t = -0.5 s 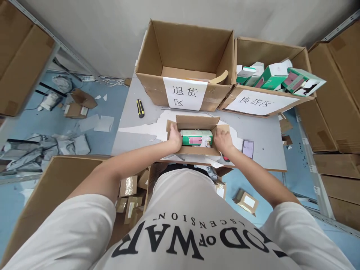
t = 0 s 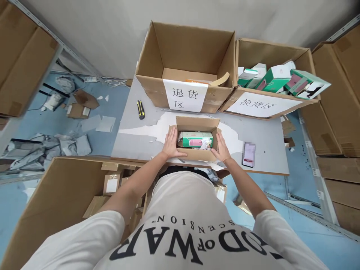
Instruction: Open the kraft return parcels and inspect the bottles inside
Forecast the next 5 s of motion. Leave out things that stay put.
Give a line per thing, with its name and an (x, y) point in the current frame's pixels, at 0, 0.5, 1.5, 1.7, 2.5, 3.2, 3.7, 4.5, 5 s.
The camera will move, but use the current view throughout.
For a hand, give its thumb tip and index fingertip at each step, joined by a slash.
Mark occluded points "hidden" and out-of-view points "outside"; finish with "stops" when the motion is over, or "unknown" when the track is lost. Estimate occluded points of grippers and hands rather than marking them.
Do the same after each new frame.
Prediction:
kraft parcel with white labels: (196, 139) (196, 141) (182, 135) (177, 125) (173, 116) stops
green and white product box: (195, 140) (187, 141) (198, 125) (226, 123) (207, 155) (207, 151) (203, 149) (206, 148) (215, 153)
cream bottle: hidden hidden (208, 112) hidden hidden (207, 148) (208, 149) (210, 149) (218, 125)
left hand: (187, 156)/(177, 129) (191, 158)/(190, 147) (187, 151)/(185, 141) (179, 142)/(176, 133) (200, 155)/(205, 148) (206, 156)/(206, 143) (207, 161)/(207, 140) (208, 159)/(206, 138) (210, 155)/(197, 134)
right hand: (211, 149)/(217, 134) (191, 143)/(183, 136) (202, 123)/(206, 113) (228, 124)/(238, 111) (204, 158)/(206, 151) (215, 156)/(212, 153) (210, 153)/(206, 151) (220, 151)/(216, 141) (242, 107)/(238, 101)

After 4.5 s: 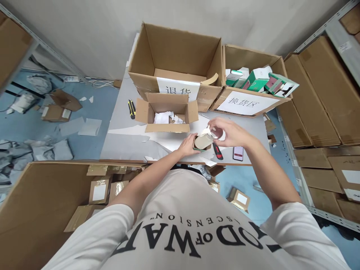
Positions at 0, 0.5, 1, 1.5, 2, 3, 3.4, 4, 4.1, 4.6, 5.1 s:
green and white product box: (200, 143) (209, 144) (209, 144) (209, 144) (209, 144) (209, 144) (209, 144) (195, 143) stops
cream bottle: (205, 140) (211, 117) (205, 125) (205, 122) (206, 125) (210, 127) (205, 127) (212, 136) (209, 137) (202, 143) (198, 144)
left hand: (202, 154)/(199, 134) (205, 146)/(192, 128) (194, 141)/(202, 142) (197, 144)/(191, 136) (196, 143)/(194, 139) (194, 144)/(195, 139) (190, 140)/(201, 144) (199, 157)/(196, 134) (201, 154)/(198, 135) (201, 152)/(198, 138) (199, 152)/(197, 139)
right hand: (214, 141)/(210, 133) (231, 98)/(228, 94) (215, 113)/(216, 103) (223, 115)/(222, 98) (219, 115)/(217, 103) (224, 115)/(221, 105) (216, 115)/(216, 105) (216, 142)/(226, 130) (212, 144)/(222, 132) (200, 150)/(207, 138) (200, 149)/(202, 140)

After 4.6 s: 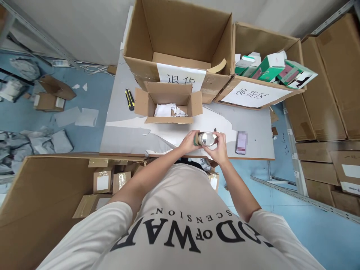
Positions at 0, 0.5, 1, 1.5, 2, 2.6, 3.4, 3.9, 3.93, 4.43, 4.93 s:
green and white product box: (199, 140) (201, 139) (201, 139) (203, 139) (199, 138) (258, 102) (261, 55) (260, 62) (259, 63) (260, 62) (263, 62)
left hand: (205, 148)/(202, 133) (203, 147)/(201, 133) (204, 148)/(199, 133) (203, 148)/(202, 138) (201, 149)/(202, 134) (183, 130)/(178, 118) (182, 131)/(178, 122) (181, 132)/(178, 123) (181, 132)/(178, 123) (179, 131)/(176, 121) (153, 128)/(148, 116)
right hand: (204, 146)/(212, 133) (204, 145)/(206, 135) (203, 147)/(205, 139) (204, 148)/(206, 141) (199, 145)/(200, 139) (273, 101)/(281, 97) (266, 40)/(284, 34) (275, 48)/(289, 49) (274, 51)/(287, 53) (285, 43)/(302, 37) (190, 126)/(190, 118)

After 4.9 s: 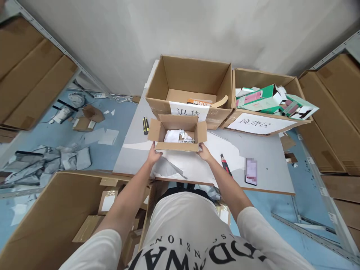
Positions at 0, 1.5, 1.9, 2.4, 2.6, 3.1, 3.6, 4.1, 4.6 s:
kraft parcel with white labels: (178, 133) (199, 162) (199, 161) (199, 164) (200, 164) (198, 165) (196, 165) stops
red and black utility knife: (226, 166) (226, 166) (226, 166) (226, 166) (226, 166) (227, 167) (231, 153) (192, 166) (209, 170)
left hand: (162, 152)/(159, 141) (180, 183)/(179, 170) (182, 181)/(180, 169) (186, 169)/(178, 158) (188, 168)/(181, 159) (186, 170)/(178, 163) stops
right hand: (196, 152)/(196, 144) (213, 187)/(215, 176) (213, 184)/(215, 176) (222, 177)/(219, 168) unknown

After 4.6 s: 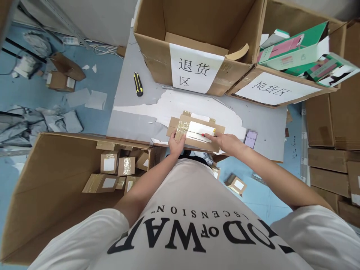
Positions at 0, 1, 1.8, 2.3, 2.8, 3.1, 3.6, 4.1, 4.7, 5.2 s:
kraft parcel with white labels: (196, 133) (197, 133) (200, 133) (221, 167) (231, 204) (216, 187) (219, 179) (219, 179) (219, 179) hidden
red and black utility knife: (211, 137) (236, 133) (231, 138) stops
left hand: (185, 135)/(177, 130) (185, 135)/(179, 131) (177, 130)/(180, 130) (202, 158)/(202, 153) unknown
right hand: (220, 142)/(205, 134) (233, 140)/(238, 135) (223, 153)/(219, 144) (242, 203)/(236, 186) (237, 235)/(235, 227) (224, 207)/(218, 202) (243, 188)/(246, 184) (243, 142)/(253, 138) (239, 135)/(249, 129) (191, 124)/(196, 107)

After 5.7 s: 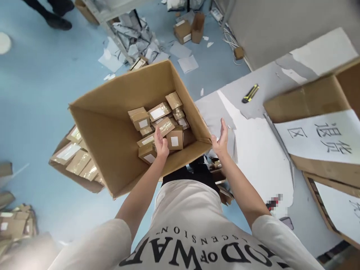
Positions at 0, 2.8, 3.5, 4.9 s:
kraft parcel with shiny tape: (165, 127) (175, 142) (255, 174) (274, 172)
left hand: (165, 139)/(158, 127) (143, 143)/(156, 137) (244, 157)/(247, 156) (259, 177)/(259, 159)
right hand: (212, 136)/(222, 120) (198, 143)/(192, 135) (286, 201)/(276, 187) (278, 205)/(274, 192)

